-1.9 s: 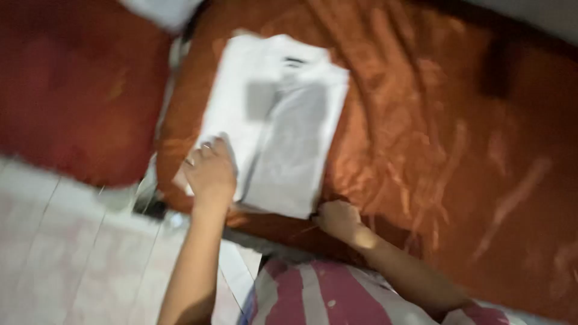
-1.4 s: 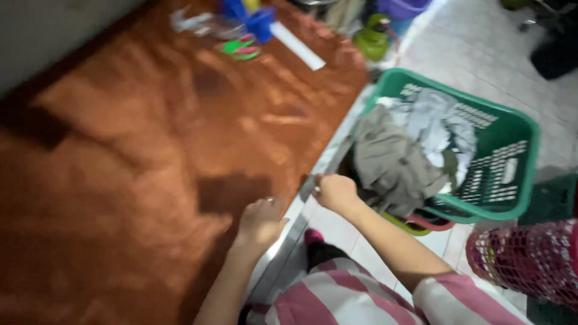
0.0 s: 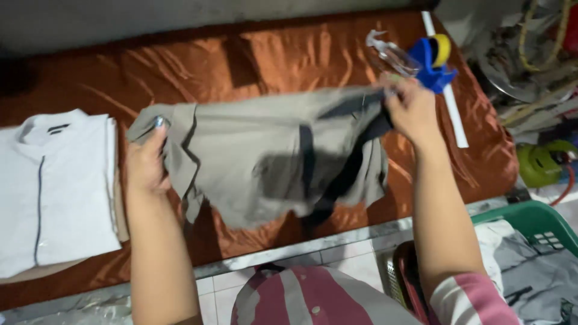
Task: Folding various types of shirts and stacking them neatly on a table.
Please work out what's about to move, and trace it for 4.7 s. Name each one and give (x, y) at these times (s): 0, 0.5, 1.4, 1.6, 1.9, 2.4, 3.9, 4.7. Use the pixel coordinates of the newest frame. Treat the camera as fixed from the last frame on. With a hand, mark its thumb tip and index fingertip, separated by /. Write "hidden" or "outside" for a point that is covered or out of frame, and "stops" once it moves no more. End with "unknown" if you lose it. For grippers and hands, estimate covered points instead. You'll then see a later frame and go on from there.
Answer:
grey polo shirt with dark collar: (271, 158) (274, 170) (278, 106) (286, 143) (294, 148) (292, 170) (288, 173) (287, 173)
left hand: (164, 126)/(167, 115) (245, 128)/(240, 125) (186, 17)/outside (255, 137)/(223, 113) (254, 161)/(254, 160) (184, 173)/(178, 169) (215, 138)/(213, 136) (203, 129)/(208, 123)
right hand: (390, 93)/(381, 83) (315, 172)/(330, 168) (374, 43)/(380, 16) (306, 168)/(314, 135) (317, 168)/(314, 160) (332, 155)/(337, 153) (307, 132)/(310, 117) (332, 106)/(331, 113)

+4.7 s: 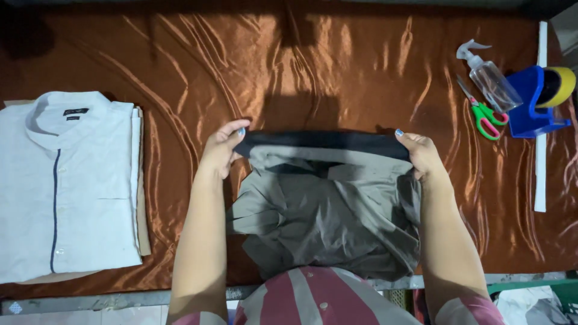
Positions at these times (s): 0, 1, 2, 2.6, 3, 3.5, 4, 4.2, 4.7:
grey polo shirt with dark collar: (327, 203) (327, 196) (324, 183) (326, 185) stops
left hand: (242, 132)/(249, 124) (266, 126)/(252, 122) (316, 148)/(314, 142) (322, 149)/(318, 146) (321, 147)/(320, 145) (317, 142)/(318, 141) stops
right hand: (399, 133)/(394, 141) (388, 145)/(397, 137) (330, 151)/(338, 145) (341, 146)/(343, 150) (331, 147)/(332, 143) (328, 144)/(326, 146) (328, 145)/(324, 146) (330, 145)/(324, 145) (325, 148)/(323, 148)

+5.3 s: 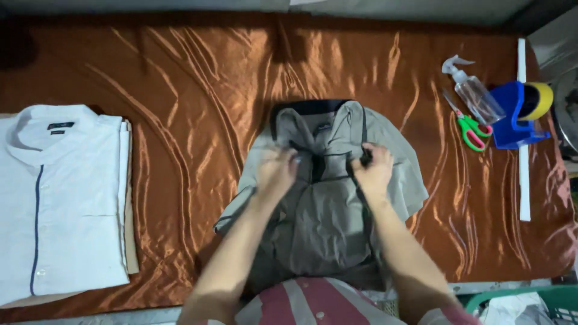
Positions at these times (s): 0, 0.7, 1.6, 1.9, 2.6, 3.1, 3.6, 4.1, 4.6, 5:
grey polo shirt with dark collar: (323, 197) (322, 244) (335, 264) (340, 272) (339, 268) (333, 267) (335, 276) (334, 276) (329, 270) (326, 269)
left hand: (295, 160)/(291, 151) (266, 216)/(281, 196) (351, 178)/(350, 171) (362, 173)/(365, 168) (352, 196)/(359, 185) (343, 198)/(354, 188) (343, 185)/(352, 175) (339, 180)/(345, 171) (349, 185)/(350, 178) (343, 190)/(347, 185)
right hand: (361, 156)/(367, 145) (371, 229)/(366, 208) (387, 216)/(384, 205) (395, 220)/(391, 207) (372, 198)/(374, 186) (374, 210)/(369, 203) (359, 222)/(361, 219) (355, 219)/(356, 217) (359, 206)/(361, 202) (361, 202)/(362, 197)

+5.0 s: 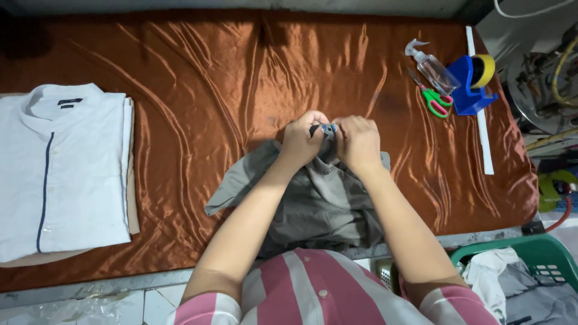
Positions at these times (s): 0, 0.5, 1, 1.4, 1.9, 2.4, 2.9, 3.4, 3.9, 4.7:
left hand: (322, 127)/(324, 122) (322, 129)/(316, 113) (311, 134)/(305, 120) (301, 140)/(305, 135) (300, 136)/(302, 130) (305, 139)/(309, 134) (302, 136)/(303, 131) (300, 136)/(304, 131) (298, 135)/(301, 134) (300, 134)/(302, 125)
right hand: (336, 130)/(336, 126) (335, 133)/(333, 131) (324, 148)/(326, 144) (319, 151)/(318, 143) (311, 145)/(312, 138) (313, 142)/(314, 136) (317, 139)/(312, 131) (313, 137)/(311, 133) (314, 143)/(314, 135) (311, 144)/(310, 135)

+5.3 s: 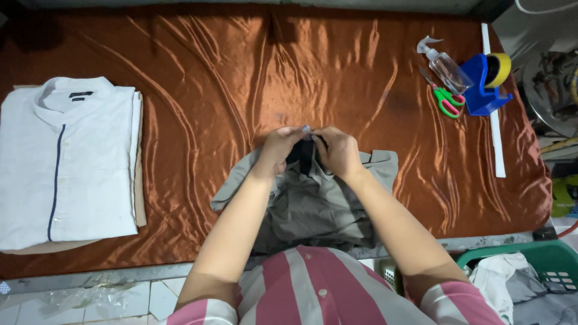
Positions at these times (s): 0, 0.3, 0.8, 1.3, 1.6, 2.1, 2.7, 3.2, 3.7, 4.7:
grey polo shirt with dark collar: (312, 200) (312, 201) (312, 202) (311, 202) (312, 202) (311, 202) (313, 203) (314, 202) (315, 203) (312, 173)
left hand: (307, 134)/(310, 131) (301, 138)/(304, 133) (307, 135)/(309, 131) (303, 139)/(307, 136) (305, 136)/(306, 133) (305, 139)/(307, 138) (304, 143)/(308, 139) (304, 136)/(307, 134) (308, 137)/(311, 135) (277, 79)/(281, 61)
right hand: (316, 140)/(315, 134) (316, 146)/(315, 140) (317, 144)/(315, 137) (314, 146)/(314, 136) (314, 146)/(314, 140) (314, 148)/(312, 141) (319, 143)/(315, 136) (318, 141)/(316, 134) (321, 138)/(317, 136) (351, 88)/(347, 74)

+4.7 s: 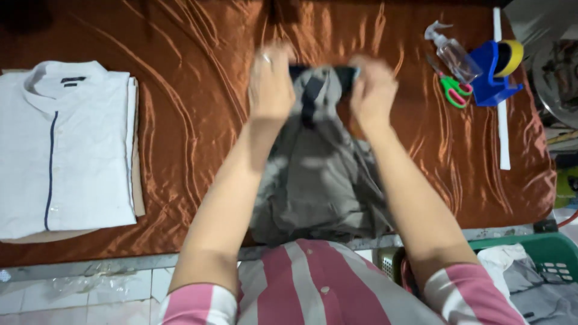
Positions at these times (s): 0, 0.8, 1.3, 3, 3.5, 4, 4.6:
grey polo shirt with dark collar: (316, 167) (309, 135) (305, 135) hidden (293, 103) (295, 143) (288, 144)
left hand: (282, 68)/(287, 49) (277, 122)/(280, 119) (317, 171)/(315, 171) unknown
right hand: (359, 78)/(356, 64) (367, 139)/(373, 128) (340, 173)/(337, 159) unknown

